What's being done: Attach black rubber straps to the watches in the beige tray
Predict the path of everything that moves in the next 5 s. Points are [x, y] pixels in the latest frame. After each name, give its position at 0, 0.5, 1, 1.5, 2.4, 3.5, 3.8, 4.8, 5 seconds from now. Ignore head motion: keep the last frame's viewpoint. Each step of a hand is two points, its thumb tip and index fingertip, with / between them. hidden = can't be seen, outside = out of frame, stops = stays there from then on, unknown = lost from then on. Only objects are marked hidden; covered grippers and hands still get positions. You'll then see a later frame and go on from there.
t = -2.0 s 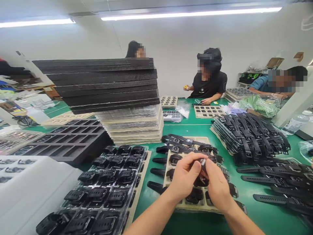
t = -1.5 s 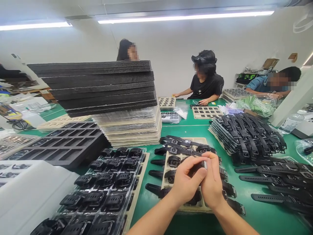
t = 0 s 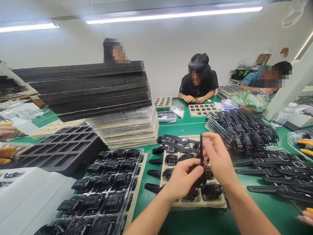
black smartwatch with rubber strap: [201, 174] [201, 162] [193, 162] [190, 160] [200, 162] [198, 164] [198, 162] stops
left hand: [204, 165]/[208, 169] [198, 170]/[204, 158] [193, 159]/[196, 159] [185, 152]/[185, 150] [199, 167]/[200, 158] [199, 167]/[198, 158] [198, 163]/[196, 157] [201, 165]/[201, 157] [199, 164]/[200, 156]
right hand: [203, 142]/[200, 141] [206, 152]/[201, 154] [195, 166]/[190, 152] [194, 169]/[190, 154] [206, 158]/[205, 156] [205, 161]/[198, 159] [202, 161]/[196, 159] [205, 160]/[203, 160] [205, 161]/[202, 161]

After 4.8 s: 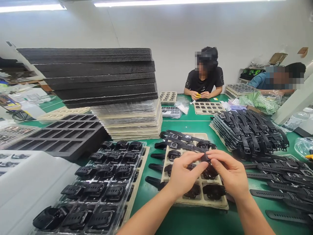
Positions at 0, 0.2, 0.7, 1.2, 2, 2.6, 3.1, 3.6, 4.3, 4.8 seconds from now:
black smartwatch with rubber strap: [205, 161] [203, 160] [203, 161] [210, 168] [217, 145] [200, 135] hidden hidden [201, 136] [201, 136]
black smartwatch with rubber strap: [188, 146] [188, 146] [188, 146] [188, 146] [188, 146] [188, 146] [188, 146] [189, 143] [200, 138] [200, 159]
left hand: [206, 164]/[207, 156] [204, 163]/[205, 155] [204, 163]/[208, 155] [201, 170]/[213, 163] [187, 158]/[194, 157] [165, 155]/[173, 155] [157, 154]/[164, 154] [164, 159]/[172, 162] [123, 171]/[131, 167] [191, 145]/[196, 159]
right hand: [211, 160]/[208, 159] [211, 160]/[208, 160] [209, 158]/[204, 159] [203, 167]/[207, 163] [216, 139]/[214, 136] [194, 136]/[195, 135] [192, 142]/[193, 139] [189, 144]/[190, 140] [209, 138]/[203, 138] [208, 163]/[200, 170]

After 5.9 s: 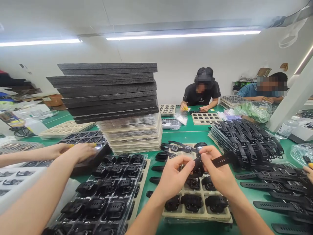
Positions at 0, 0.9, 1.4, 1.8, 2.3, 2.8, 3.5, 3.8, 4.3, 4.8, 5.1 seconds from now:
black smartwatch with rubber strap: [197, 166] [202, 170] [189, 162] [193, 163] [196, 164] [192, 164] [209, 184] [210, 184] [210, 182] [199, 160] [201, 159]
left hand: [194, 160]/[195, 169] [186, 153]/[190, 145] [184, 154]/[192, 152] [193, 157]/[198, 153] [195, 161]/[194, 156] [198, 163]/[199, 159] [207, 168]/[213, 179] [207, 169]/[213, 179] [210, 170]/[212, 174] [197, 167]/[199, 155] [196, 167]/[202, 162]
right hand: [204, 153]/[200, 158] [220, 161]/[205, 145] [193, 159]/[187, 167] [197, 155]/[188, 156] [197, 154]/[194, 166] [198, 154]/[186, 157] [212, 141]/[210, 148] [211, 141]/[209, 148] [210, 142]/[207, 147] [205, 148]/[198, 154] [205, 148]/[199, 154]

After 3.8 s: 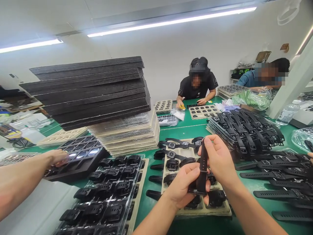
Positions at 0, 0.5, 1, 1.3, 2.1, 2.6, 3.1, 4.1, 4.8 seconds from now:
black smartwatch with rubber strap: [200, 187] [200, 184] [191, 160] [192, 159] [183, 161] [184, 160] [185, 159] [190, 158] [192, 159]
left hand: [201, 167]/[208, 176] [203, 168]/[207, 171] [190, 166]/[191, 153] [189, 166]/[194, 161] [184, 160]/[189, 158] [179, 155]/[178, 149] [193, 166]/[185, 149] [192, 164]/[191, 154] [195, 169]/[193, 153]
right hand: [203, 137]/[203, 144] [203, 138]/[201, 143] [197, 145]/[192, 151] [197, 146]/[192, 151] [185, 161]/[179, 152] [185, 170]/[177, 154] [187, 156]/[183, 155] [190, 154]/[189, 154] [194, 154]/[192, 156]

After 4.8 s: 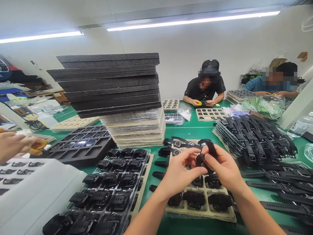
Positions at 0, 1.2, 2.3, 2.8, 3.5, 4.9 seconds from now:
black smartwatch with rubber strap: [202, 159] [206, 165] [201, 160] [201, 159] [198, 159] [205, 159]
left hand: [205, 170]/[203, 153] [208, 171]/[207, 163] [201, 165]/[201, 152] [200, 161]/[197, 152] [200, 160]/[197, 152] [204, 169]/[203, 172]
right hand: [205, 154]/[203, 156] [215, 151]/[207, 146] [205, 159]/[202, 157] [204, 158]/[200, 153] [203, 161]/[196, 154] unknown

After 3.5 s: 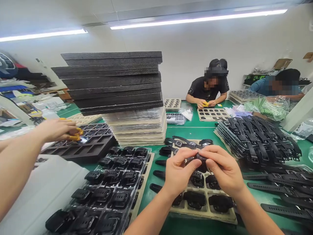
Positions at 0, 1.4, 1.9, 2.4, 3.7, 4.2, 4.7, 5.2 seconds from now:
black smartwatch with rubber strap: [200, 159] [207, 159] [206, 163] [206, 168] [191, 152] hidden hidden [195, 146]
black smartwatch with rubber strap: [176, 151] [176, 151] [176, 151] [176, 151] [176, 151] [180, 140] [188, 154] [180, 148]
left hand: [201, 160]/[199, 152] [205, 170]/[204, 172] unknown

